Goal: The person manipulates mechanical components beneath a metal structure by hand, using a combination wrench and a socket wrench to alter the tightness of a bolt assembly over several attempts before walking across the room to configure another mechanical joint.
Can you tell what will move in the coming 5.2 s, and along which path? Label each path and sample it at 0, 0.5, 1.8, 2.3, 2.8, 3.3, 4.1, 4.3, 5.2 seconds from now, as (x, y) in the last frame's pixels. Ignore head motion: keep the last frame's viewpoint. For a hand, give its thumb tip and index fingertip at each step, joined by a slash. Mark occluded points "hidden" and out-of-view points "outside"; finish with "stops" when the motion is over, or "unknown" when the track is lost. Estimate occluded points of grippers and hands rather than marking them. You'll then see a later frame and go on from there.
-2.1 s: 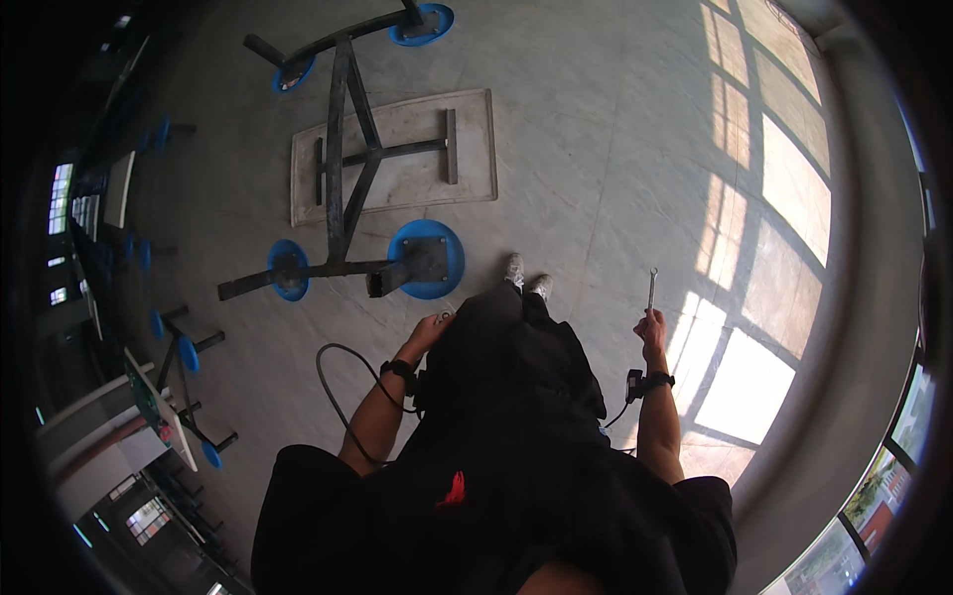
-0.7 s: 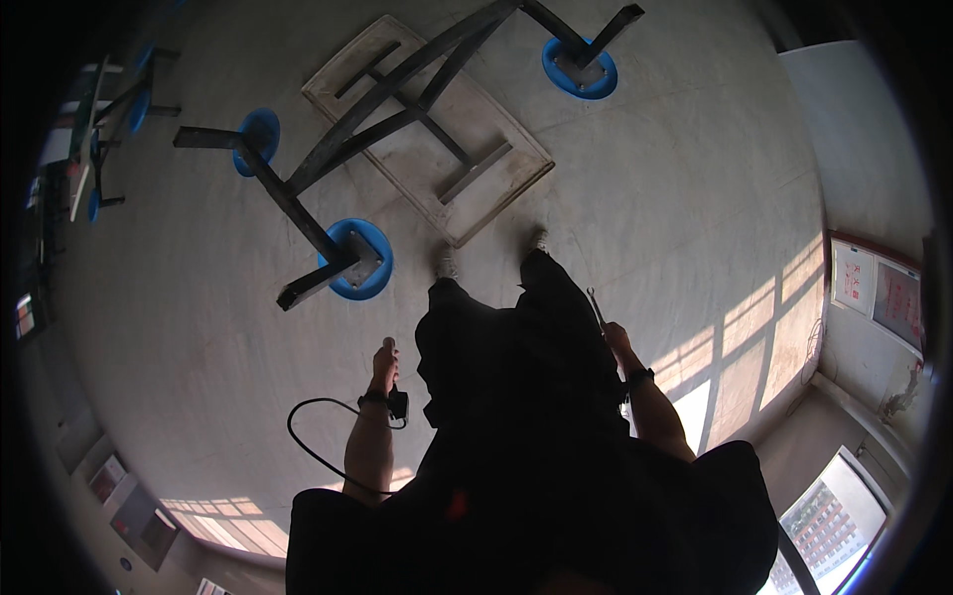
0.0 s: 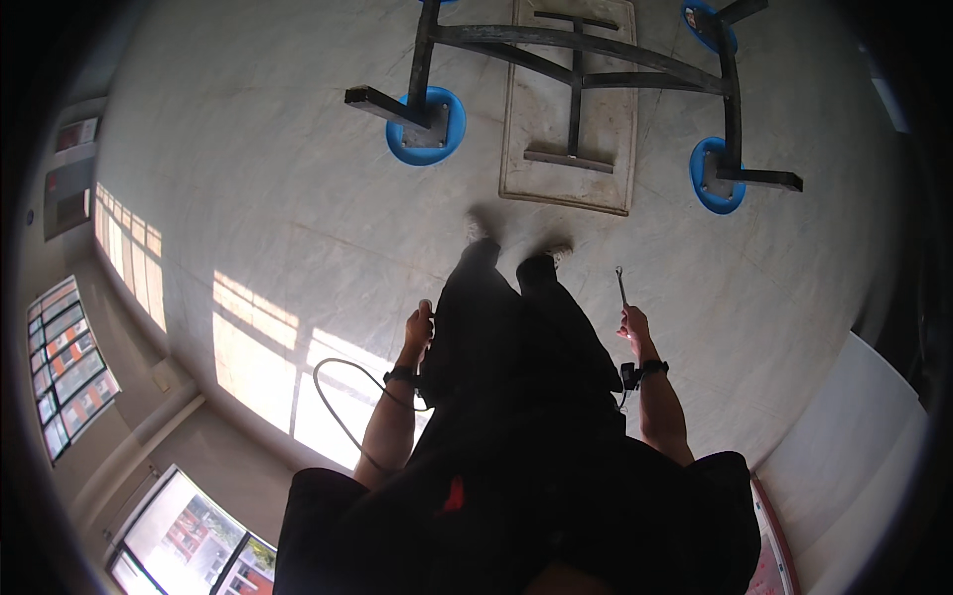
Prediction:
silver combination wrench: (622, 295) (592, 277) hidden (599, 318) (602, 297) (607, 302) (622, 295) (613, 294) (573, 365)
black-handled ratchet socket wrench: (426, 330) (399, 309) (399, 285) (410, 291) (420, 324) (454, 406) (494, 352) (464, 387) (452, 411)
left hand: (426, 302)/(435, 320) (400, 280)/(408, 295) (418, 255)/(418, 272) (437, 280)/(427, 282) (441, 323)/(450, 305) (478, 393)/(488, 382) (508, 346)/(511, 332) (490, 377)/(496, 360) (474, 409)/(486, 399)
right hand: (624, 302)/(620, 312) (591, 296)/(587, 301) (565, 372)/(567, 372) (582, 334)/(588, 341) (600, 337)/(602, 329) (621, 329)/(621, 325) (633, 327)/(630, 323) (625, 326)/(623, 322) (583, 385)/(583, 391)

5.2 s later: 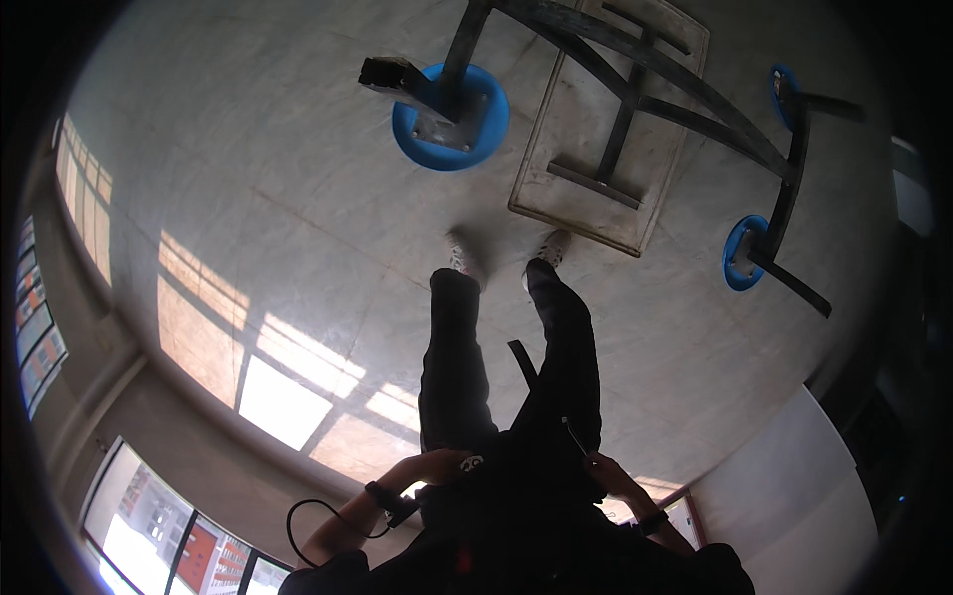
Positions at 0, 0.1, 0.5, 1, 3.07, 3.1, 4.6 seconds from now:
silver combination wrench: (578, 443) (569, 443) (565, 348) (526, 215) (488, 174) (488, 174) (519, 135)
black-handled ratchet socket wrench: (447, 480) (458, 473) (481, 354) (481, 256) (509, 201) (509, 201) (512, 211)
left hand: (472, 483)/(483, 468) (478, 477)/(488, 464) (487, 322)/(481, 319) (493, 234)/(492, 236) (507, 185)/(515, 190) stops
right hand: (585, 467)/(583, 471) (583, 462)/(583, 463) (573, 350)/(575, 351) (531, 230)/(532, 238) (495, 194)/(487, 183) (496, 193)/(487, 183) (569, 115)/(533, 124)

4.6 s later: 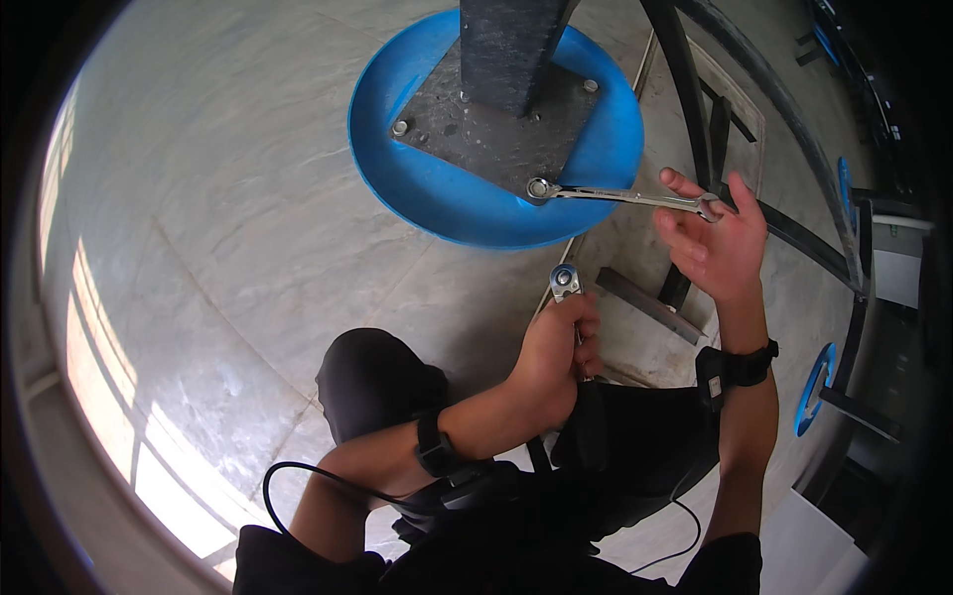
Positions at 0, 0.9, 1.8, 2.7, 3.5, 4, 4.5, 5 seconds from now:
silver combination wrench: (622, 196) (534, 120) (615, 195) (593, 245) (617, 193) (558, 113) (507, 95) (533, 104)
black-handled ratchet socket wrench: (581, 361) (581, 343) (430, 336) (427, 257) (453, 285) (458, 256) (466, 257) (467, 257)
silver hex bolt: (538, 189) (517, 179) (516, 184) (523, 176) (533, 187) (517, 177) (504, 176) (548, 207)
left hand: (591, 312)/(588, 304) (594, 301)/(585, 303) (404, 256)/(431, 224) (437, 239)/(428, 196) (455, 280)/(439, 234) (471, 290)/(444, 247) (469, 291)/(463, 256) (466, 284)/(470, 251)
right hand: (734, 173)/(665, 176) (545, 44)/(546, 70) (677, 196)/(662, 203) (634, 293)/(629, 276) (680, 185)/(653, 161) (593, 63)/(594, 83) (535, 31)/(539, 61) (577, 21)/(562, 46)

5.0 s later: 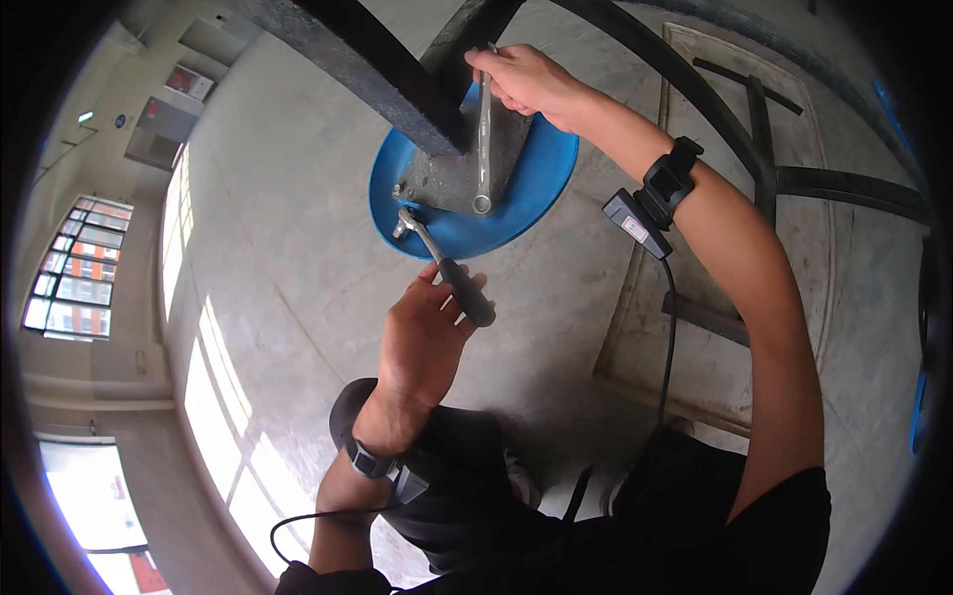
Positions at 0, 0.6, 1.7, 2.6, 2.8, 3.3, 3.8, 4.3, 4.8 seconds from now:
silver combination wrench: (485, 134) (561, 224) (565, 226) (555, 233) (551, 233) (538, 252) (523, 270) (510, 270) (507, 265)
left hand: (441, 286)/(452, 262) (414, 296)/(431, 273) (418, 299)/(434, 273) unknown
right hand: (478, 55)/(485, 80) (641, 190)/(629, 198) (599, 277)/(617, 253) (597, 281)/(612, 257) (596, 282)/(611, 256) (569, 333)/(567, 291) (554, 390)/(542, 318) (521, 379)/(521, 319) (514, 363)/(534, 321)

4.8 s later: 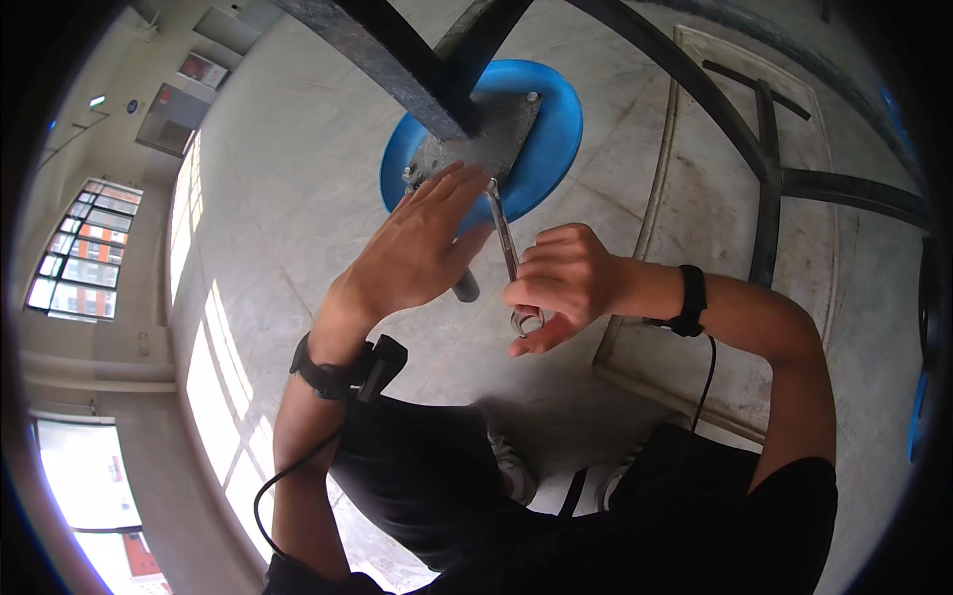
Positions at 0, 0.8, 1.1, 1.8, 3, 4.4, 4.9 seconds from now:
silver combination wrench: (506, 248) (535, 127) (496, 125) (503, 134) (525, 130) (528, 251) (550, 208)
left hand: (479, 234)/(493, 181) (483, 245)/(495, 205) (485, 245)/(496, 204) (488, 246)/(497, 211) (470, 186)/(464, 164) (467, 206)/(487, 188) (456, 216)/(486, 192)
right hand: (510, 344)/(531, 304) (562, 63)/(566, 68) (493, 81)/(486, 73) (522, 101)/(515, 105) (581, 98)/(562, 82) (546, 324)/(564, 299) (561, 209)/(570, 203)

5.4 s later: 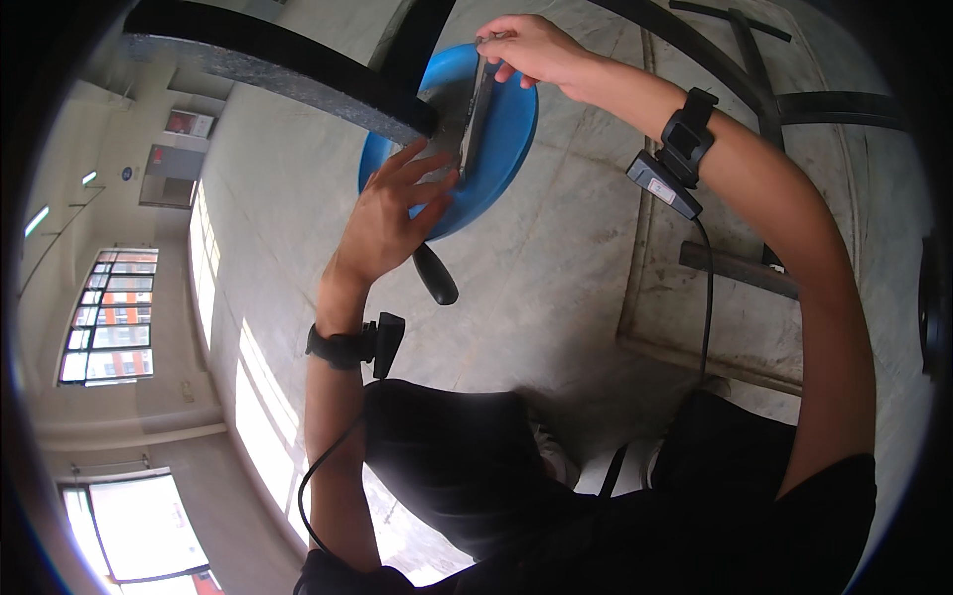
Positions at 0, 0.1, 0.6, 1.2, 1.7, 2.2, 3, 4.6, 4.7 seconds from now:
silver combination wrench: (475, 107) (466, 106) (440, 115) (462, 92) (516, 170) (501, 121) (417, 112) (505, 133) (506, 133)
left hand: (443, 204)/(458, 182) (440, 199)/(454, 178) (453, 190)/(441, 168) (434, 181)/(424, 151) (444, 193)/(441, 174) (449, 192)/(442, 174) (453, 189)/(438, 169) (450, 191)/(442, 140) (450, 191)/(442, 141)
right hand: (475, 50)/(477, 42) (458, 52)/(456, 42) (414, 75)/(422, 84) (478, 35)/(477, 55) (531, 171)/(534, 175) (510, 71)/(509, 76) (383, 58)/(384, 54) (551, 63)/(545, 92) (553, 63)/(547, 95)

